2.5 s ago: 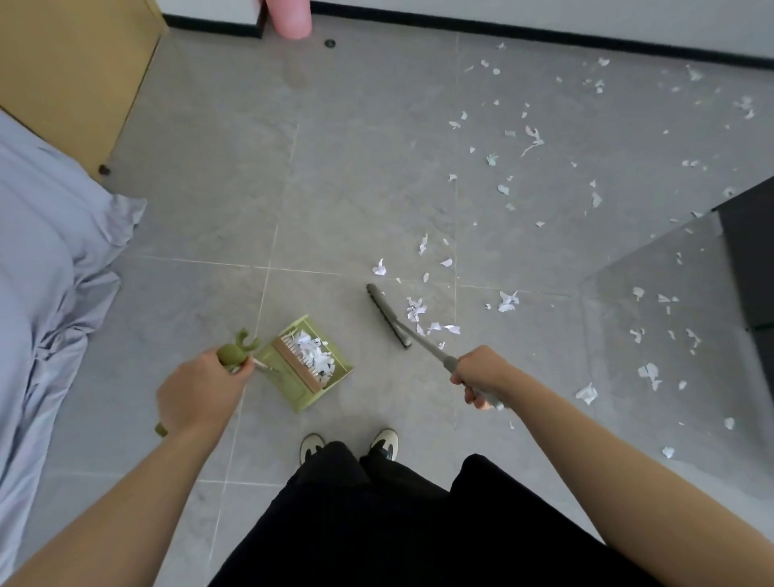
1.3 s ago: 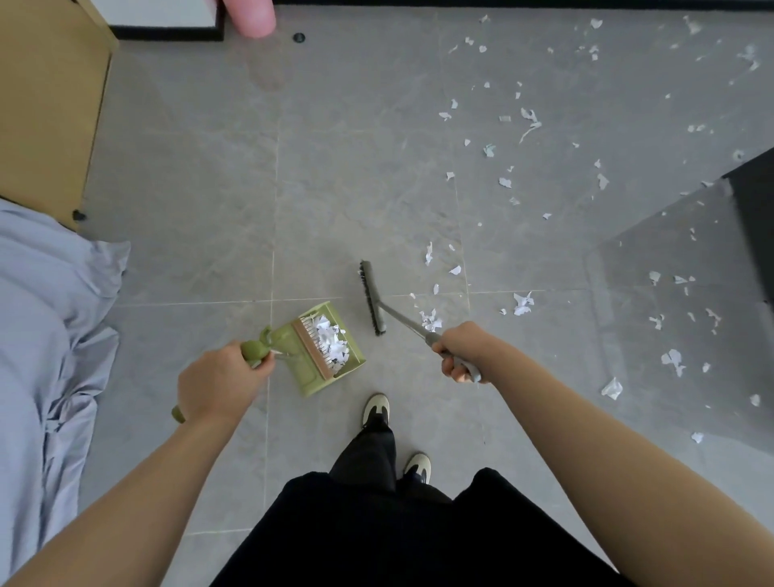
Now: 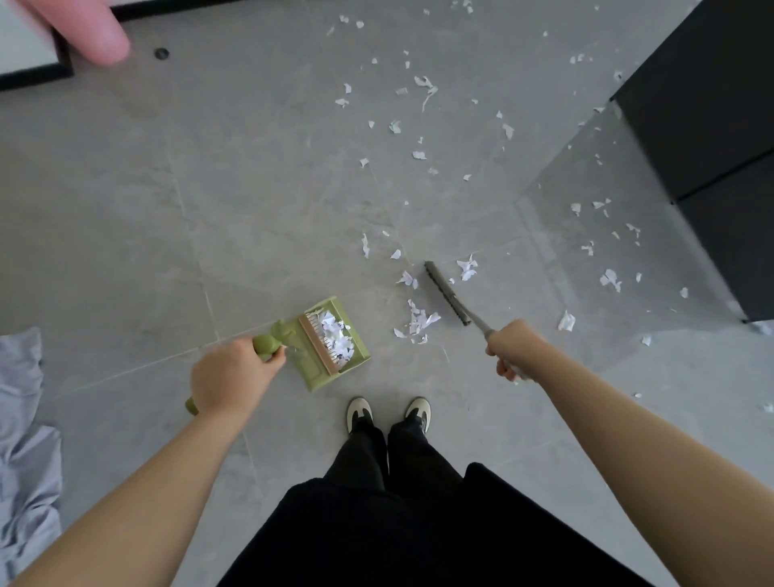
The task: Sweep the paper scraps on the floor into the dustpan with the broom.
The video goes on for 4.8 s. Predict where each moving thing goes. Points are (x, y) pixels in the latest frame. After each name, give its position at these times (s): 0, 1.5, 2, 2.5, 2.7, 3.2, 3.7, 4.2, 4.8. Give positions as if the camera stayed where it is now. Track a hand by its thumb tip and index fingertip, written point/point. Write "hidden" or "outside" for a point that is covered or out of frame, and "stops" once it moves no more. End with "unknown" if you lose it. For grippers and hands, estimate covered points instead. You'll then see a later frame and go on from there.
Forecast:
green long-handled dustpan: (321, 345) (351, 347) (346, 348) (358, 308) (372, 289) (409, 241) (389, 213) (293, 187) (238, 168)
gray broom: (466, 311) (436, 347) (391, 355) (425, 309) (457, 290) (553, 260) (510, 227) (390, 182) (338, 197)
pile of white paper scraps: (335, 336) (364, 343) (358, 346) (371, 297) (384, 280) (421, 232) (398, 203) (304, 178) (250, 160)
left hand: (282, 351)/(256, 366) (319, 338)/(292, 348) (304, 346)/(282, 362) (317, 312)/(296, 328) (324, 292)/(304, 309) (357, 236)/(336, 253) (332, 207)/(312, 227) (236, 180)/(219, 199) (190, 163)/(174, 181)
right hand: (499, 353)/(496, 354) (474, 414)/(469, 413) (462, 411)/(451, 412) (497, 368)/(485, 365) (515, 354)/(507, 352) (565, 288)/(570, 283) (521, 255)/(519, 252) (416, 211)/(416, 206) (399, 222)/(394, 217)

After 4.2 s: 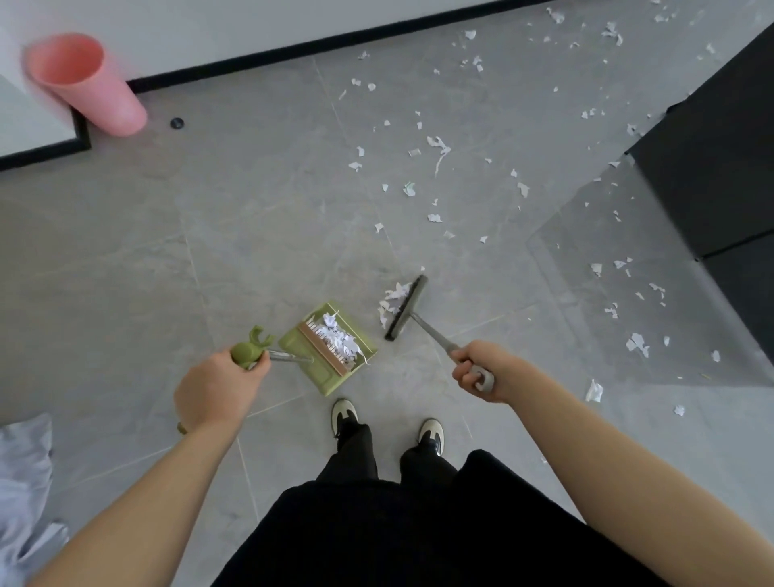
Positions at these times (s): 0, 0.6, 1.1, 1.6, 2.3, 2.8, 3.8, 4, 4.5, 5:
green long-handled dustpan: (324, 350) (266, 329) (316, 294) (377, 231) (392, 193) (371, 167) (322, 129) stops
gray broom: (426, 327) (371, 348) (421, 267) (495, 190) (520, 186) (455, 150) (407, 108) (408, 111) (430, 114) (381, 118)
pile of white paper scraps: (336, 338) (278, 319) (327, 283) (387, 221) (399, 184) (378, 159) (331, 123) stops
left hand: (265, 351)/(247, 375) (215, 331)/(199, 354) (259, 295)/(242, 318) (325, 231)/(310, 255) (333, 193)/(319, 212) (314, 166)/(301, 187) (281, 129)/(267, 143) (286, 124)/(273, 139) stops
right hand: (455, 362)/(455, 356) (439, 384)/(433, 374) (479, 302)/(473, 302) (536, 229)/(530, 234) (529, 217)/(530, 207) (474, 170)/(473, 162) (454, 126)/(448, 137) (458, 120)/(452, 133) (454, 134)/(450, 129) (417, 142)/(413, 153)

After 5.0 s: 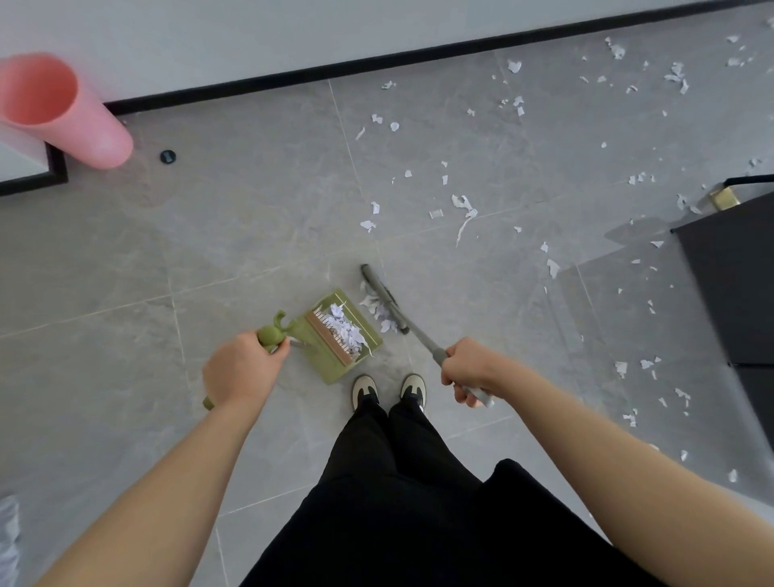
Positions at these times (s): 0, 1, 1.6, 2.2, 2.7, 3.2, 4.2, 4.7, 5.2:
green long-handled dustpan: (331, 338) (320, 339) (321, 280) (355, 194) (375, 163) (357, 167) (314, 341) (342, 378) (329, 386)
gray broom: (409, 324) (384, 338) (407, 267) (510, 162) (514, 126) (466, 109) (434, 297) (471, 355) (423, 343)
pile of white paper scraps: (343, 328) (333, 329) (333, 267) (363, 182) (382, 151) (363, 155) (326, 329) (354, 366) (343, 373)
left hand: (285, 337)/(266, 355) (278, 349)/(264, 370) (273, 294)/(264, 319) (298, 205)/(287, 232) (315, 177)/(300, 203) (298, 194)/(287, 215) (250, 360)/(236, 385) (280, 401)/(267, 426) (274, 403)/(261, 433)
right hand: (453, 382)/(446, 380) (443, 386)/(432, 382) (473, 316)/(458, 308) (540, 200)/(534, 197) (534, 147)/(539, 134) (501, 135)/(500, 128) (525, 318)/(506, 317) (507, 405)/(502, 404) (454, 381)/(452, 373)

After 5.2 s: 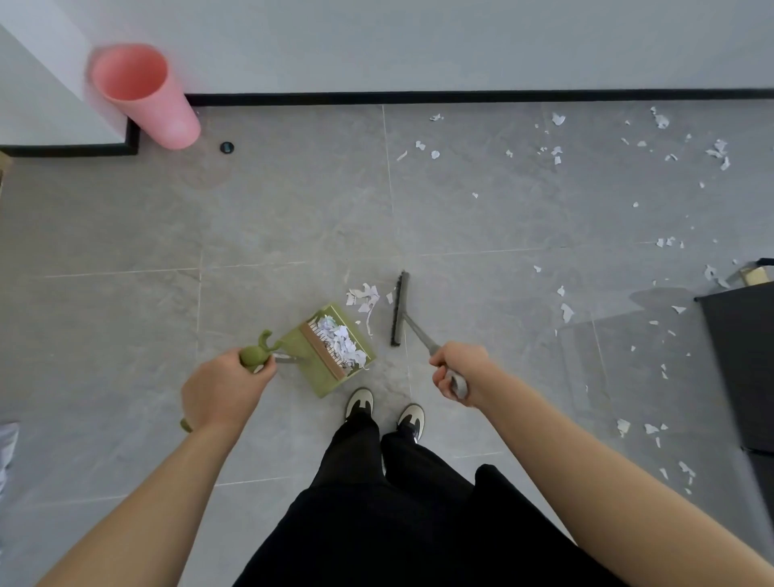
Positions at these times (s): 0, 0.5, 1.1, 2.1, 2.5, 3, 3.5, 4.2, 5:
green long-handled dustpan: (323, 351) (315, 339) (320, 324) (297, 332) (291, 333) (291, 333) (282, 339) (282, 330) (348, 234)
gray broom: (416, 329) (432, 315) (382, 337) (386, 313) (386, 312) (372, 313) (382, 314) (332, 331) (448, 234)
pile of white paper scraps: (339, 343) (328, 330) (329, 315) (307, 319) (303, 320) (302, 320) (294, 328) (294, 325) (356, 222)
left hand: (271, 354)/(254, 378) (265, 344)/(252, 364) (274, 327)/(262, 345) (246, 343)/(237, 360) (242, 346)/(231, 363) (239, 340)/(227, 363) (228, 348)/(214, 370) (233, 343)/(220, 363) (299, 251)/(284, 275)
right hand: (438, 370)/(438, 361) (454, 370)/(448, 367) (460, 385)/(432, 372) (456, 363)/(441, 352) (441, 354)/(430, 353) (443, 355)/(431, 349) (423, 375)/(418, 373) (403, 377)/(392, 376) (524, 289)/(505, 278)

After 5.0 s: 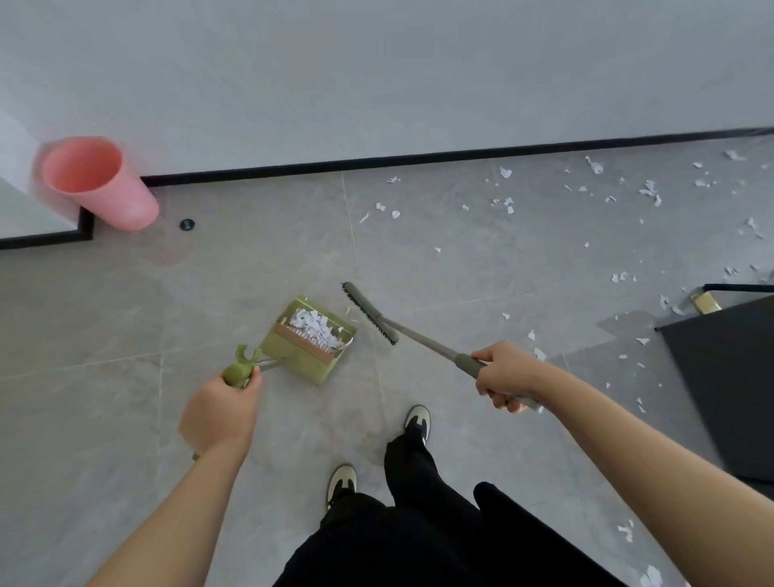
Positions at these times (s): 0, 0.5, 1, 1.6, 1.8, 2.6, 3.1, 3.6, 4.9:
green long-handled dustpan: (306, 341) (392, 288) (400, 243) (316, 208) (285, 208) (265, 203) (323, 144) (358, 110) (367, 102)
gray broom: (408, 333) (527, 294) (555, 287) (419, 235) (389, 219) (361, 228) (394, 150) (411, 89) (432, 82)
pile of white paper scraps: (313, 328) (397, 276) (406, 233) (322, 198) (291, 199) (271, 194) (327, 136) (361, 104) (373, 97)
left hand: (254, 369)/(240, 395) (327, 300)/(305, 328) (329, 245)/(307, 271) (254, 208)/(239, 243) (226, 210)/(213, 244) (209, 201)/(202, 228) (271, 150)/(264, 173) (319, 116)/(311, 134) (343, 109)/(333, 118)
right hand: (488, 389)/(469, 373) (570, 339)/(567, 330) (575, 317)/(569, 313) (430, 261)/(426, 256) (410, 247)/(410, 242) (421, 233)/(416, 238) (444, 163)/(436, 171) (450, 99)/(447, 95) (471, 93)/(467, 103)

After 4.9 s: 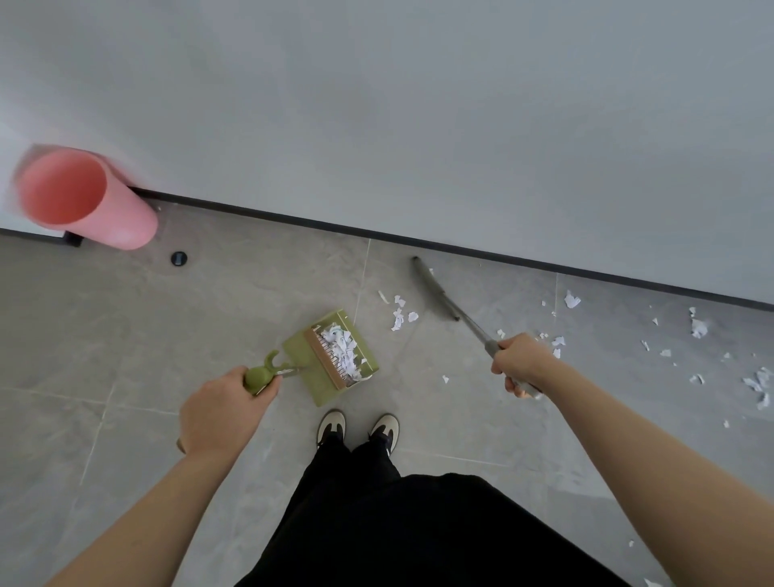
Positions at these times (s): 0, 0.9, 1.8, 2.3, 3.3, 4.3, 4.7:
green long-handled dustpan: (329, 359) (322, 401) (323, 404) (343, 390) (317, 392) (299, 393) (287, 396)
gray broom: (460, 312) (472, 390) (440, 393) (534, 403) (416, 392) (348, 406) (339, 410)
pile of white paper scraps: (342, 351) (337, 395) (340, 398) (359, 383) (332, 384) (313, 387) (300, 390)
left hand: (279, 377)/(250, 403) (273, 400)/(243, 418) (273, 399)/(243, 420) (281, 390)/(250, 408) (268, 383)/(243, 406) (249, 388)/(224, 410) (250, 387)/(226, 418)
right hand: (506, 371)/(498, 369) (523, 473)/(519, 471) (466, 478)/(456, 466) (529, 454)/(526, 456) (475, 470)/(467, 458) (393, 492)/(389, 485) (387, 497)/(384, 487)

